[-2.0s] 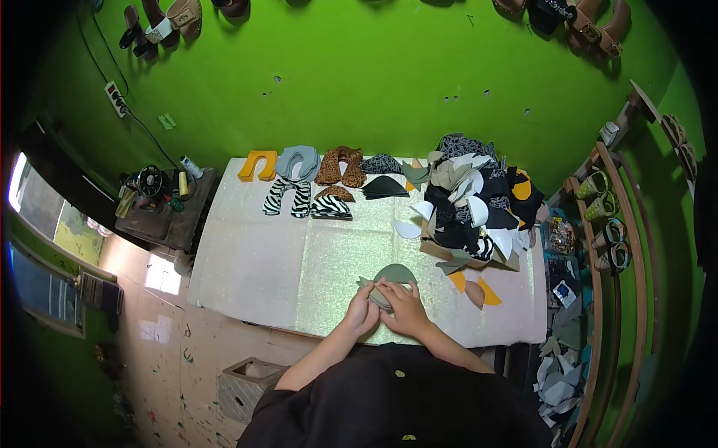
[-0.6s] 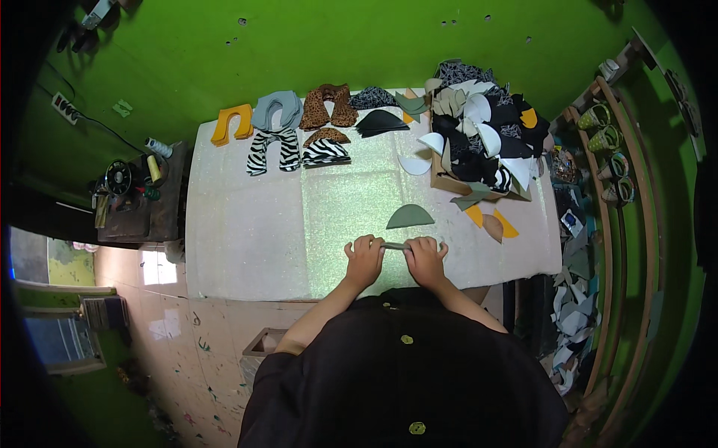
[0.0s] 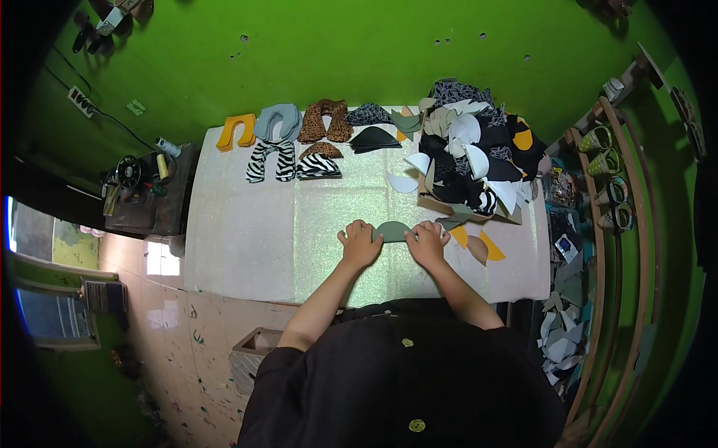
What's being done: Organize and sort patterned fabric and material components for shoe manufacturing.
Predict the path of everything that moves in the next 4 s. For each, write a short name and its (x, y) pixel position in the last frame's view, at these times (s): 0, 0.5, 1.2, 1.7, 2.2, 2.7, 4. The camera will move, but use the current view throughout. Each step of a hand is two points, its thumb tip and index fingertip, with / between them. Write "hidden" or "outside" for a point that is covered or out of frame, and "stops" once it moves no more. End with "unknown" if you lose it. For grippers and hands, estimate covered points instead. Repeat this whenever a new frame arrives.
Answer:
bunch of beige fabric pieces: (441, 120) (441, 120) (441, 120) (441, 120) (442, 119) (456, 110) hidden
left hand: (380, 239)/(372, 232) (388, 247)/(387, 226) (389, 246)/(386, 223) (393, 250)/(397, 231) (392, 252)/(395, 232) (380, 237)/(379, 220) (378, 230)/(372, 220)
right hand: (406, 236)/(412, 236) (398, 248)/(402, 224) (400, 246)/(402, 224) (410, 246)/(406, 225) (467, 113)/(462, 106) (484, 111)/(481, 111) (406, 227)/(413, 233)

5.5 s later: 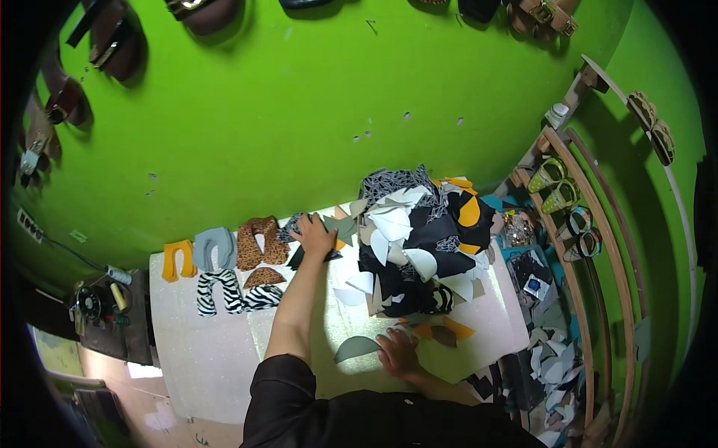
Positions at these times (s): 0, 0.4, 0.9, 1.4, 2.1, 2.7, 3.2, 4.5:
bunch of green half-moon pieces: (341, 227) (332, 220) (331, 335) (361, 363) (360, 349) (367, 371) (363, 346) (364, 368)
left hand: (334, 233)/(315, 219) (334, 224)/(327, 220) (315, 323)/(315, 322) (346, 356)/(352, 346) (353, 360)/(351, 342) (348, 374)/(346, 350) (350, 358)/(351, 347) (363, 374)/(355, 356)
right hand: (379, 355)/(378, 340) (380, 351)/(379, 338) (363, 354)/(370, 332) (366, 351)/(366, 345) (371, 346)/(368, 341) (372, 364)/(370, 354) (374, 346)/(366, 338) (380, 363)/(374, 357)

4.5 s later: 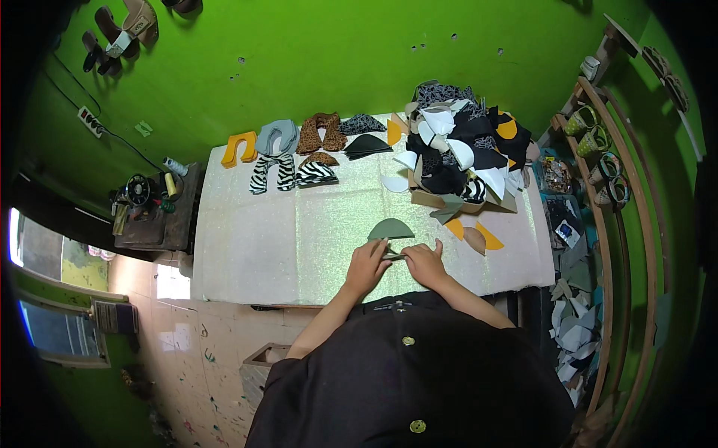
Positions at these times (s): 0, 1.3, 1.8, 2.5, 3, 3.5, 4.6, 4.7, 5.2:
bunch of green half-moon pieces: (393, 255) (397, 264) (394, 240) (391, 229) (389, 231) (398, 230) hidden hidden hidden
green half-moon piece: hidden hidden hidden hidden hidden hidden (389, 195) (390, 199) (388, 221)
left hand: (391, 264)/(387, 242) (401, 269)/(394, 261) (388, 249)/(383, 242) (378, 238)/(366, 221) (386, 246)/(383, 220) (394, 246)/(395, 225) (381, 202)/(395, 202) (383, 204)/(394, 207) (380, 223)/(381, 224)
right hand: (408, 260)/(405, 254) (410, 268)/(402, 258) (405, 249)/(412, 249) (400, 245)/(409, 217) (396, 244)/(395, 222) (403, 234)/(397, 216) (396, 215)/(399, 210) (389, 236)/(389, 230) (404, 224)/(407, 227)

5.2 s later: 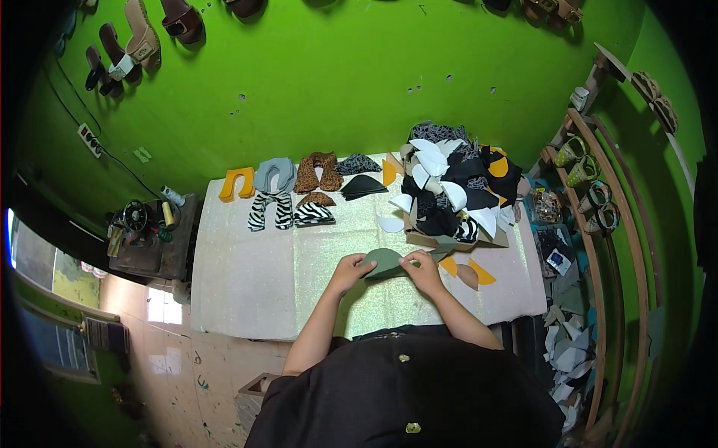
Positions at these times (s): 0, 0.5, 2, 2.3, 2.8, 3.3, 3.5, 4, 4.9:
green half-moon piece: hidden hidden hidden hidden hidden (442, 148) (453, 138) (399, 258) (394, 297)
left hand: (376, 263)/(377, 264) (380, 268)/(370, 256) (386, 273)/(385, 257) (398, 280)/(399, 262) (397, 282)/(398, 263) (390, 267)/(392, 253) (383, 254)/(384, 244) (386, 255)/(388, 259) (384, 301)/(385, 293)
right hand: (399, 264)/(402, 266) (404, 270)/(410, 274) (396, 271)/(395, 260) (401, 206)/(398, 198) (425, 178)/(432, 169) (440, 158)/(444, 159) (445, 149)/(448, 154) (400, 261)/(397, 260) (406, 301)/(407, 295)

